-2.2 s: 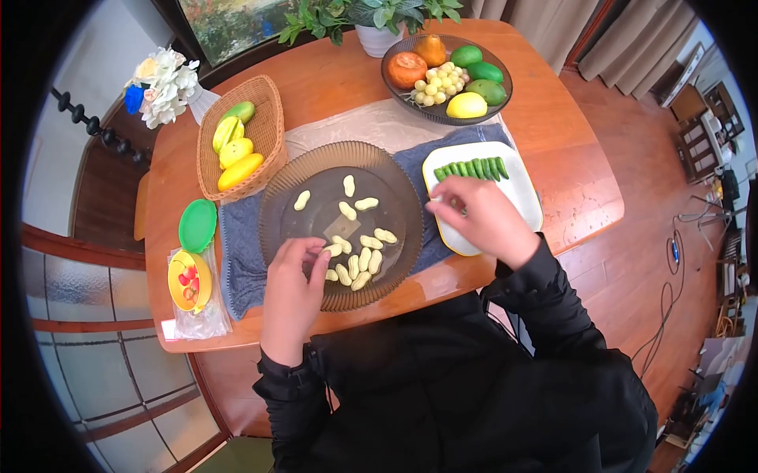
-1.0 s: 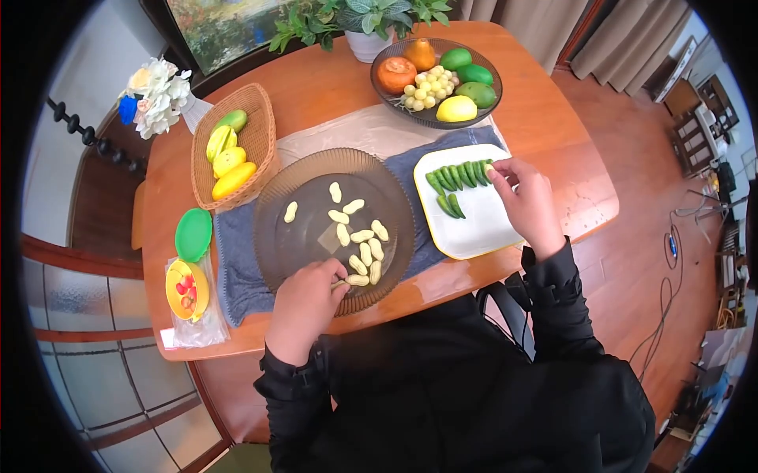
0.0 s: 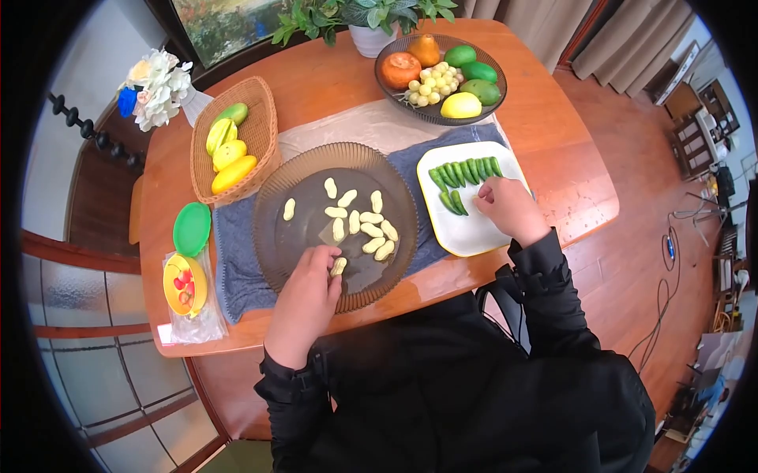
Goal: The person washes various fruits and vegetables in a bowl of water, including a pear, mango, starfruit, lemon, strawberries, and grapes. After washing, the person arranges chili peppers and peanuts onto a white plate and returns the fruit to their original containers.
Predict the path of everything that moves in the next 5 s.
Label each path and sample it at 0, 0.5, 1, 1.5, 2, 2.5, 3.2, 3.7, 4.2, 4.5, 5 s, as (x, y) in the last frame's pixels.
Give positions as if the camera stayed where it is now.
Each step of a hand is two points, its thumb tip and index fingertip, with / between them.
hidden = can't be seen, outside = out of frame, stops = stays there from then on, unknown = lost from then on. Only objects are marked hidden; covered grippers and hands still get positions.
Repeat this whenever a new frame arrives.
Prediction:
green chili pepper: (458, 202) (458, 202) (453, 202) (509, 162) (502, 160) (501, 164) stops
green chili pepper: (449, 203) (449, 203) (449, 203) (449, 203) (449, 203) (449, 203) (440, 193) (432, 184) stops
right hand: (477, 202)/(484, 199) (484, 205)/(492, 201) (458, 212)/(466, 210) (509, 172)/(516, 167) (506, 170)/(514, 165) (496, 173)/(509, 171) (449, 202)/(456, 200) (433, 184)/(446, 185) (431, 177)/(448, 180) (433, 168)/(446, 173) (462, 171)/(474, 174)

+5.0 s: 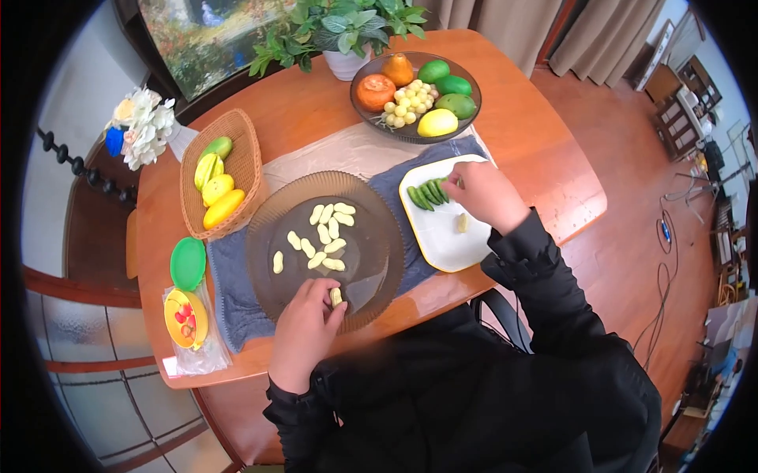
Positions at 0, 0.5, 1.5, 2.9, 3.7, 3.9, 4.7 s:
peanut in shell: (462, 222) (445, 211) (430, 219) stops
peanut in shell: (335, 297) (323, 288) (351, 289) (438, 222) (434, 218) (434, 217) hidden
peanut in shell: hidden hidden hidden hidden (318, 282) (323, 287) (353, 277)
left hand: (343, 306)/(334, 288) (340, 296)/(329, 280) (354, 294)/(352, 280) (325, 283)/(314, 257) (324, 287)/(318, 265) (324, 291)/(322, 271) (351, 283)/(346, 263)
right hand: (442, 188)/(455, 189) (451, 225)/(451, 225) (378, 306)/(379, 289) (440, 233)/(449, 217) (439, 229)/(448, 218) (442, 228)/(448, 218) (416, 257)/(418, 239)

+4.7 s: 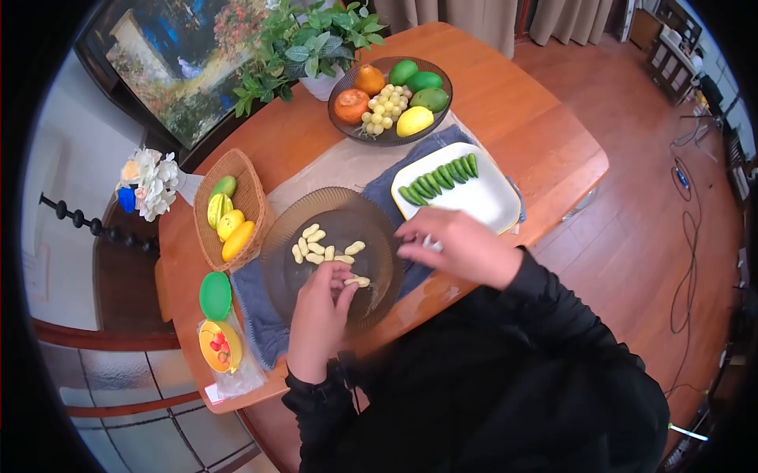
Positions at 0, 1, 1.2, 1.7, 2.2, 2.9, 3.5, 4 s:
peanut in shell: (358, 281) (448, 204) (444, 202) (444, 200) (443, 197) (443, 197) (443, 197) hidden
peanut in shell: hidden (329, 309) (333, 306) (339, 283) (400, 256) (448, 189) (451, 193) hidden
left hand: (356, 288)/(348, 270) (343, 311)/(326, 293) (344, 313)/(330, 295) (351, 289)/(341, 278) (389, 255)/(379, 248) (385, 269)/(369, 252) (388, 263)/(372, 245) (388, 263)/(367, 243)
right hand: (406, 253)/(406, 236) (452, 207)/(458, 202) (450, 207)/(455, 202) (431, 207)/(436, 201) (404, 264)/(401, 250) (455, 196)/(456, 187) (448, 207)/(451, 190) (438, 211)/(441, 191)

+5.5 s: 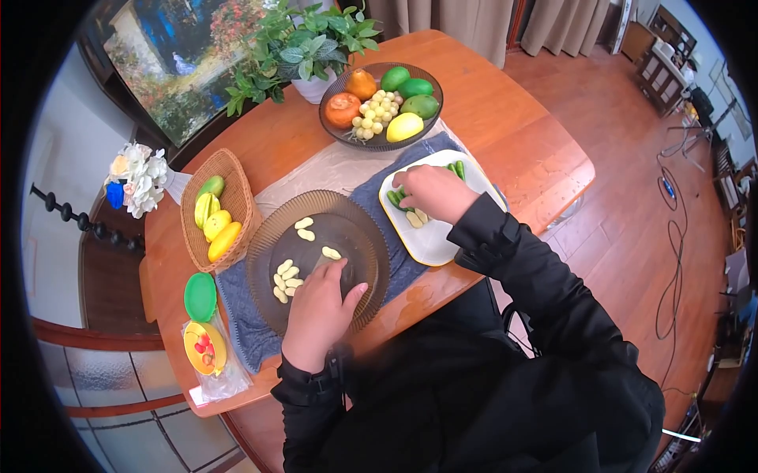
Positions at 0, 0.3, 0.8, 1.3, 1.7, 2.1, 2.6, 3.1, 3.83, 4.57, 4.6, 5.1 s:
right hand: (407, 203)/(405, 189) (394, 194)/(396, 185) (410, 194)/(413, 190) (409, 194)/(412, 191) (401, 188)/(411, 183) (393, 191)/(404, 187) (393, 192)/(404, 182) (428, 155)/(441, 155) (460, 154)/(460, 157) (457, 153)/(455, 154) (457, 153)/(455, 153) (411, 177)/(402, 175)

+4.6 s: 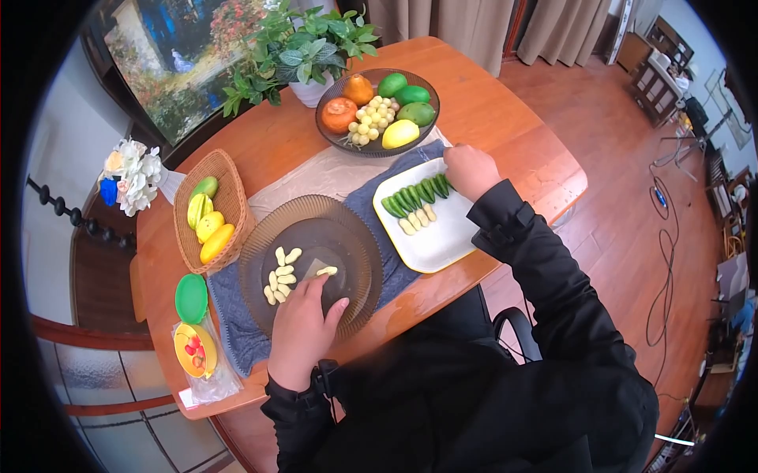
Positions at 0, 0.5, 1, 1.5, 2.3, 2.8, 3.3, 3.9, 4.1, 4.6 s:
right hand: (455, 167)/(453, 166) (406, 191)/(396, 188) (401, 194)/(389, 194) (400, 195)/(385, 196) (419, 187)/(405, 189) (424, 185)/(409, 186) (429, 182)/(415, 182) (438, 178)/(423, 180) (442, 174)/(425, 175) (450, 171)/(434, 173)

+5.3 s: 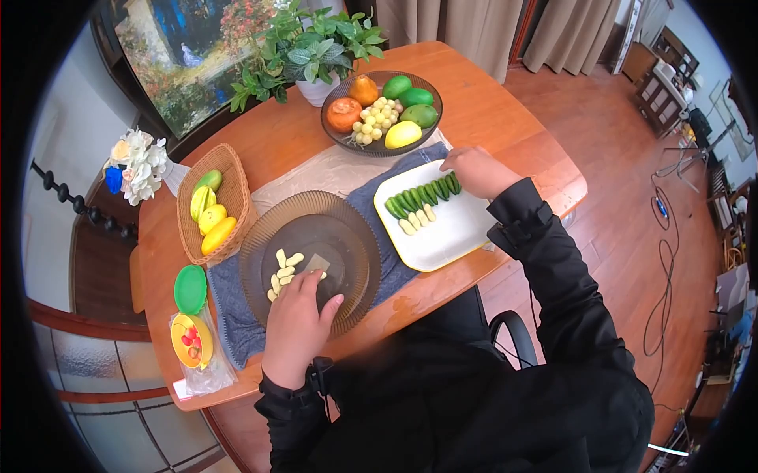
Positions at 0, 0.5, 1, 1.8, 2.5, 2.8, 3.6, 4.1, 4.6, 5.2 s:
peanut in shell: hidden hidden hidden (305, 298) (305, 308) (304, 310) (289, 305) (285, 306) stops
peanut in shell: (322, 274) (322, 274) (322, 274) (322, 274) (320, 294) (320, 299) (272, 289) (296, 279) hidden hidden
left hand: (335, 300)/(319, 274) (334, 303)/(315, 276) (329, 305)/(309, 278) (320, 311)/(303, 290) (314, 305)/(309, 301) (315, 300)/(304, 311) (294, 298)/(292, 294) (290, 300)/(287, 292) stops
right hand: (462, 173)/(446, 172) (456, 179)/(461, 175) (461, 174)/(462, 176) (447, 198)/(449, 186) (329, 300)/(321, 289) (336, 304)/(335, 297) (327, 296)/(296, 287) (331, 301)/(324, 294) (327, 311)/(329, 304) (330, 301)/(315, 285)

